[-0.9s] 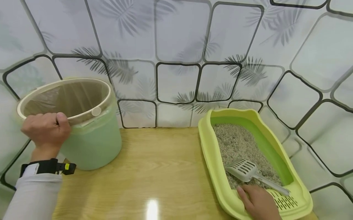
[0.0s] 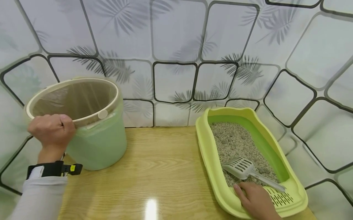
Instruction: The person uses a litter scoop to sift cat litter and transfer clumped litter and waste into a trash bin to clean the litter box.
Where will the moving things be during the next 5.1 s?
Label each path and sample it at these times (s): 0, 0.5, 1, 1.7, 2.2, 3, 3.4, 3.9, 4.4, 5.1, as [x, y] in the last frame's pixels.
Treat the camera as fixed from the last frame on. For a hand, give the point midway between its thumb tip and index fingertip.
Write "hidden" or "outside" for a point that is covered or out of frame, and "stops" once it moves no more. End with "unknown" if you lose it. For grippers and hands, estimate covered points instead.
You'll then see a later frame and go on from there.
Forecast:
green trash bin with liner: [83, 124] [107, 124] [133, 124] [155, 123] stops
gray slotted litter scoop: [247, 170] [247, 170] [247, 170] [247, 170] [248, 169] [249, 158] [246, 166] [242, 143] [228, 136] [236, 131]
left hand: [60, 123] [88, 124] [118, 124] [143, 123] stops
right hand: [233, 188] [233, 187] [233, 187] [234, 185] [267, 181] [260, 158] [260, 170] [254, 151] [237, 145] [248, 141]

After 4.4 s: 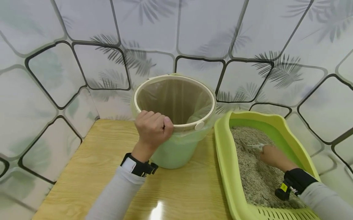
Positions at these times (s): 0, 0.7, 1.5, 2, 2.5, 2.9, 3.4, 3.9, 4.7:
gray slotted litter scoop: [256, 148] [266, 142] [286, 136] [280, 139] [275, 141] [272, 143] [273, 140] [266, 146] [268, 101]
right hand: [261, 155] [275, 154] [295, 155] [293, 159] [285, 159] [284, 165] [286, 161] [279, 161] [280, 117]

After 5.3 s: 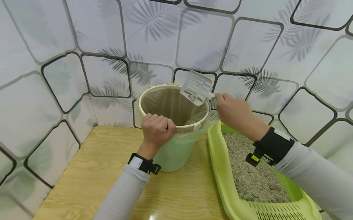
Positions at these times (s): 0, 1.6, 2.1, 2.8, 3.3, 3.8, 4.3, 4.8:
gray slotted litter scoop: [200, 89] [241, 157] [232, 148] [241, 146] [253, 139] [262, 134] [263, 133] [258, 134]
right hand: [218, 101] [251, 165] [235, 154] [248, 156] [260, 153] [267, 150] [267, 151] [270, 153]

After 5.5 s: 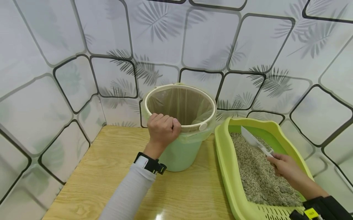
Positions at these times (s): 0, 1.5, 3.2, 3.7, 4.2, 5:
gray slotted litter scoop: [254, 141] [232, 92] [252, 163] [241, 147] [246, 139] [271, 133]
right hand: [268, 155] [243, 107] [265, 173] [243, 153] [253, 154] [276, 148]

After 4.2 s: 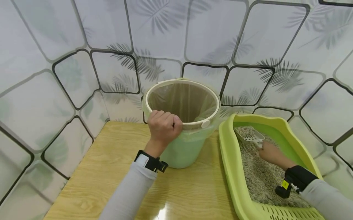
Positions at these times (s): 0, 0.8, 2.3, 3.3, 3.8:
gray slotted litter scoop: [252, 137] [278, 131] [265, 139] [268, 128] [229, 83]
right hand: [258, 152] [282, 147] [277, 159] [277, 145] [244, 101]

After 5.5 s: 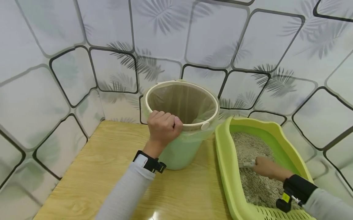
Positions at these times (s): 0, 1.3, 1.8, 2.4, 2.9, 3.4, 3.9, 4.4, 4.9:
gray slotted litter scoop: [247, 164] [264, 148] [267, 141] [275, 137] [265, 140] [252, 142] [261, 142] [268, 141] [262, 141]
right hand: [255, 169] [269, 167] [274, 160] [279, 156] [277, 163] [262, 159] [268, 159] [272, 162] [270, 157]

